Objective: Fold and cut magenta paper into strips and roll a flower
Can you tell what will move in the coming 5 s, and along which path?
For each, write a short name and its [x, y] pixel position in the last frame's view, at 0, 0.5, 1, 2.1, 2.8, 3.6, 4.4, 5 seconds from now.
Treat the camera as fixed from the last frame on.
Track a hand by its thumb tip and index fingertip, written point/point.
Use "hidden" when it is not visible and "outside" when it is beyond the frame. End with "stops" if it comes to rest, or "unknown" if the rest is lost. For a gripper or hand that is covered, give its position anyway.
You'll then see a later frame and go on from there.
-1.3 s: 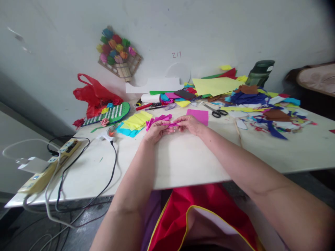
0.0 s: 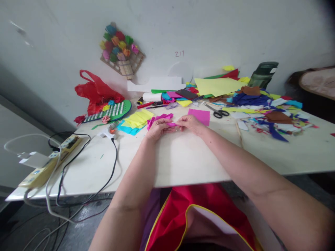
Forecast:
left hand: [171, 126]/[172, 121] [170, 126]/[172, 121] [163, 119]/[165, 119] [173, 121]/[173, 128] [174, 121]/[173, 129] [169, 117]/[169, 124] [173, 118]/[171, 122] [172, 118]/[170, 122]

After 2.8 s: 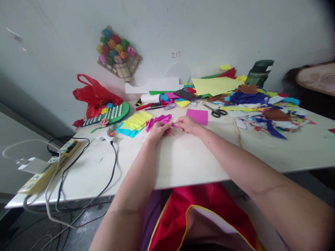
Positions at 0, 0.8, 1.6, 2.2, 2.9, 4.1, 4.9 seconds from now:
folded magenta paper strip: [172, 125] [170, 124] [170, 124] [169, 124] [167, 122] [169, 122] [165, 123]
left hand: [172, 122]/[172, 130] [167, 118]/[167, 125] [171, 119]/[169, 123] [171, 119]/[169, 123] [158, 115]/[163, 120] [169, 118]/[166, 124] [159, 115]/[160, 120]

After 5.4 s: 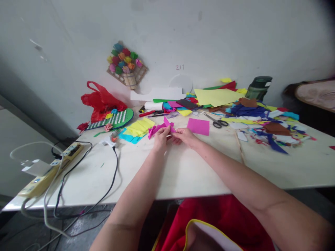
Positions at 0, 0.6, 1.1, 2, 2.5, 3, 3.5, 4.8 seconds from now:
folded magenta paper strip: [169, 126] [167, 129] [178, 140] [179, 133] [180, 131] [179, 130] stops
left hand: [171, 126]/[170, 130] [168, 124]/[167, 130] [181, 135]/[179, 140] [182, 133]/[177, 137] [180, 133]/[177, 137] [179, 132]/[174, 137] stops
right hand: [170, 133]/[173, 136] [173, 132]/[173, 137] [175, 130]/[180, 133] [179, 124]/[186, 129] [183, 121]/[188, 128] [184, 120]/[187, 127] [180, 124]/[183, 129] [179, 124]/[182, 130]

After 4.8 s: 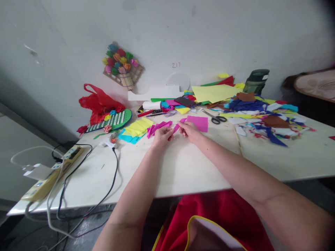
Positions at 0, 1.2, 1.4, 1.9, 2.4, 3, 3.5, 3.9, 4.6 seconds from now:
folded magenta paper strip: [176, 128] [157, 124] [156, 125] [156, 126] hidden hidden hidden hidden hidden
magenta paper square: [198, 123] [198, 123] [198, 123] [198, 123] [196, 121] [183, 123] [178, 133] [178, 131] [176, 125]
left hand: [176, 129]/[174, 134] [157, 126]/[157, 130] [155, 128]/[155, 133] [159, 126]/[158, 126] [176, 136]/[176, 138] [172, 125]/[174, 129] [175, 132]/[174, 128] [173, 131]/[172, 125] [170, 130]/[169, 122]
right hand: [177, 122]/[181, 128] [183, 119]/[182, 124] [184, 119]/[183, 123] [193, 114]/[192, 117] [190, 129]/[188, 128] [184, 126]/[182, 127] [180, 124]/[179, 127] [185, 120]/[186, 125] [184, 117]/[180, 123]

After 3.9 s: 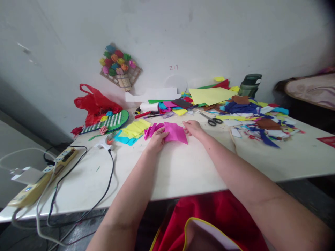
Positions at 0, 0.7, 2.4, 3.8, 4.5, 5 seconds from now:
magenta paper square: [175, 133] [173, 127] [178, 145] stops
right hand: [182, 122]/[183, 127] [181, 119]/[177, 124] [177, 137]/[176, 135] [180, 134]/[176, 131] stops

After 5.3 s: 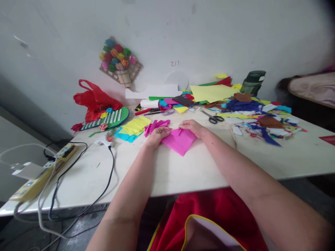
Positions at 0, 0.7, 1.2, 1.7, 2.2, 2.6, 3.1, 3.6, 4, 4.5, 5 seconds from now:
left hand: [172, 133]/[171, 130] [171, 133]/[172, 129] [170, 132]/[171, 130] [174, 132]/[173, 136] [175, 132]/[170, 138] [175, 132]/[172, 137] [175, 132]/[171, 137] [175, 133]/[174, 135] [175, 133]/[174, 136] [173, 130]/[172, 133] [175, 134]/[172, 138]
right hand: [179, 127]/[179, 129] [177, 129]/[181, 130] [177, 129]/[180, 130] [175, 130]/[180, 133] [174, 131]/[179, 134] [174, 130]/[181, 133] [176, 128]/[177, 131] [179, 131]/[174, 130] [175, 130]/[175, 132] stops

